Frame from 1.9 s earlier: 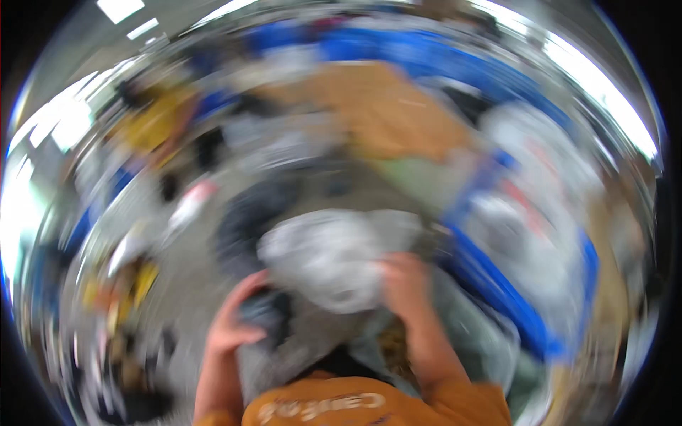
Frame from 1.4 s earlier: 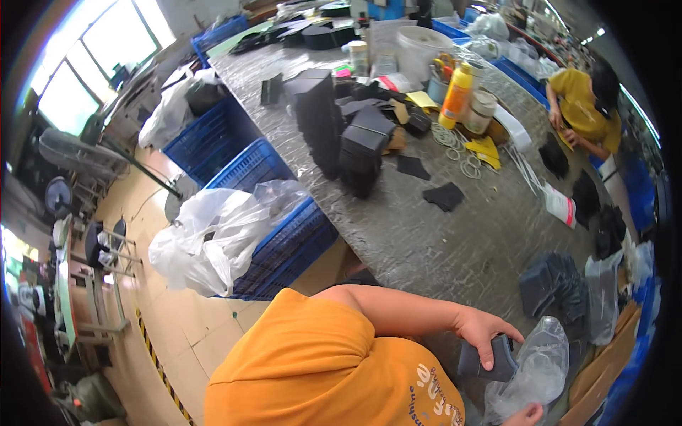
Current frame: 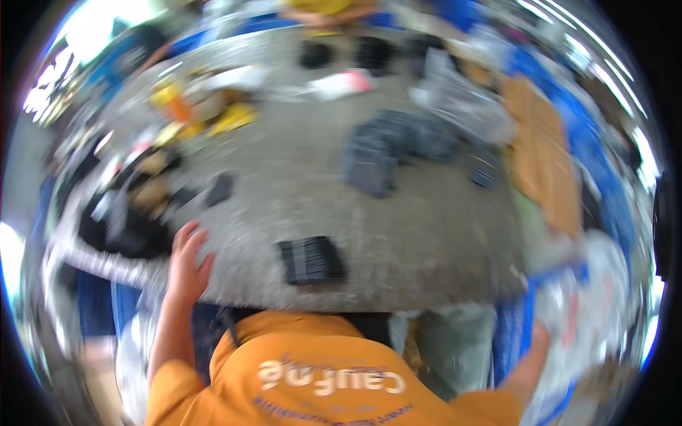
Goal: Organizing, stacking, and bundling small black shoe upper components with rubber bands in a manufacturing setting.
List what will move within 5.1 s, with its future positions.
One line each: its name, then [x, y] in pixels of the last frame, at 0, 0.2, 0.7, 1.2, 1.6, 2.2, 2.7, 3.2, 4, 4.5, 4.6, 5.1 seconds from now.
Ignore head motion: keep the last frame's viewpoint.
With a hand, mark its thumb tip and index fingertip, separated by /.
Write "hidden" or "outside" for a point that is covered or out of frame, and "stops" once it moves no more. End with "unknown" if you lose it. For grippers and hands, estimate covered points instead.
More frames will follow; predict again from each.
banded bundle of black shoe pieces: [311, 261] [311, 261] [311, 261] [311, 261] [303, 254] [410, 319] [485, 290] [543, 258] [543, 228] [542, 219] [542, 212] [542, 212]
large clear plastic bag with red label: [147, 308] [147, 308] [157, 301] [156, 297] [96, 309] [336, 155] [528, 245] [599, 247] [529, 256] [539, 229] [538, 218] [531, 231]
left hand: [207, 256]/[205, 234] [177, 267]/[174, 261] [154, 318]/[153, 314] [134, 296]/[135, 295] [94, 325]/[95, 329] [519, 248]/[515, 238] [514, 346]/[524, 341] [535, 182]/[541, 184] [458, 318]/[476, 308] [490, 180]/[492, 193] [482, 173]/[486, 188] [359, 132]/[355, 125]
right hand: [517, 307]/[520, 299] [505, 252]/[507, 242] [503, 238]/[511, 225] [353, 305]/[315, 247] [325, 283]/[316, 215] [422, 347]/[413, 255] [483, 239]/[513, 214] [498, 265]/[553, 225] [541, 227]/[527, 214] [558, 213]/[552, 219] [542, 222]/[550, 226] [391, 239]/[415, 191]

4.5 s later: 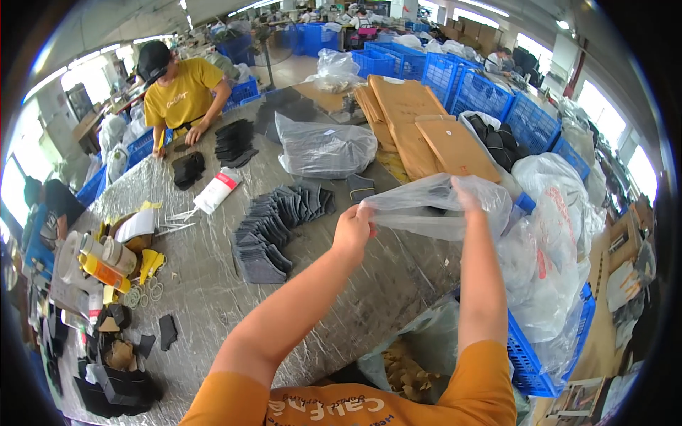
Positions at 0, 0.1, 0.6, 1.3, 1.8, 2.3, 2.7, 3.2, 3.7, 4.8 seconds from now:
large clear plastic bag with red label: [442, 207] [435, 200] [424, 226] stops
stack of black shoe pieces: [261, 249] [261, 249] [261, 249] [260, 254] [261, 275] [268, 310] [265, 311] [261, 314] stops
left hand: [364, 204]/[375, 211] [355, 202]/[368, 209] [236, 232]/[231, 227] [249, 252]/[240, 235] [228, 257]/[238, 242] [251, 285]/[258, 275] [231, 276]/[231, 277] [245, 282]/[250, 278] [236, 295]/[249, 286] [249, 275]/[249, 273]
right hand: [457, 175]/[457, 182] [446, 194]/[458, 190] [303, 309]/[300, 260] [265, 287]/[270, 233] [270, 305]/[273, 248] [279, 338]/[275, 277] [277, 342]/[266, 284] [279, 344]/[261, 287] [272, 344]/[260, 291] [277, 338]/[262, 298]

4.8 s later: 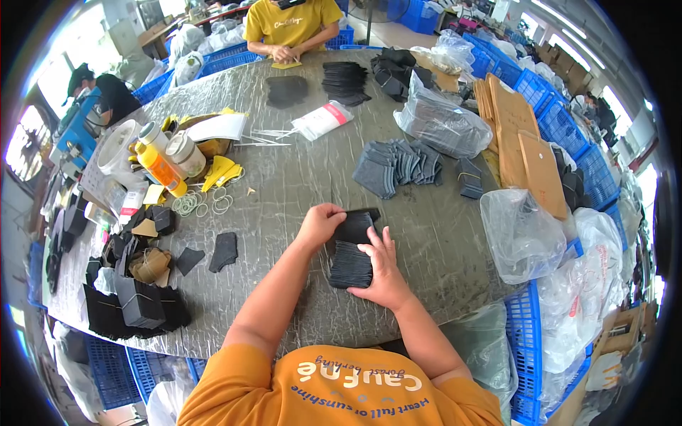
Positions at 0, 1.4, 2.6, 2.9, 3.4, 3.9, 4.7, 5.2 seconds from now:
stack of black shoe pieces: [351, 264] [385, 249] [352, 265] [347, 299] [401, 245] [415, 244] [497, 237] [533, 223]
rubber band: hidden [206, 208] [335, 281] [363, 279] [391, 242] [413, 242] [499, 239] hidden
left hand: [343, 217]/[341, 215] [224, 217]/[224, 216] [316, 223]/[314, 226] [355, 265]/[356, 266] [360, 268]/[361, 257] [387, 274]/[382, 263] [477, 207]/[479, 209] [480, 271]/[490, 262]
right hand: [352, 290]/[360, 245] [388, 275]/[389, 228] [377, 289]/[356, 253] [380, 326]/[350, 269] [388, 268]/[422, 239] [402, 256]/[438, 242] [507, 240]/[498, 232] [522, 226]/[541, 223]

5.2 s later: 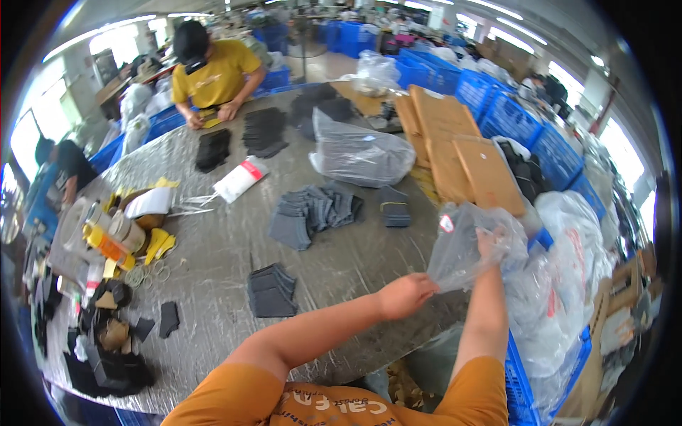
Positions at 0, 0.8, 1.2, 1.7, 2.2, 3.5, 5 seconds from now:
stack of black shoe pieces: [298, 217] [302, 219] [293, 224] [300, 276] [313, 289] [312, 303] [298, 293]
left hand: [424, 302]/[435, 290] [288, 243]/[292, 207] [286, 201]/[284, 192] [280, 262]/[285, 247] [290, 274]/[302, 257] [311, 279]/[320, 282] [263, 320]/[265, 306]
right hand: [478, 235]/[500, 226] [307, 222]/[329, 199] [287, 249]/[295, 204] [309, 318]/[314, 262] [310, 314]/[334, 263] [318, 323]/[324, 281] [294, 313]/[314, 278]

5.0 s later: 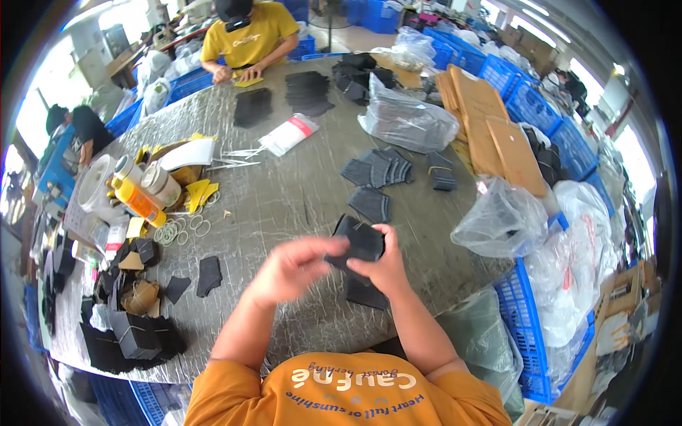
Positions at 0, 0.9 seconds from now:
stack of black shoe pieces: [358, 243] [400, 239]
rubber band: [357, 226] [398, 238]
left hand: [329, 269]/[335, 253] [374, 270]/[375, 263]
right hand: [349, 265]/[369, 230] [390, 251]/[420, 233]

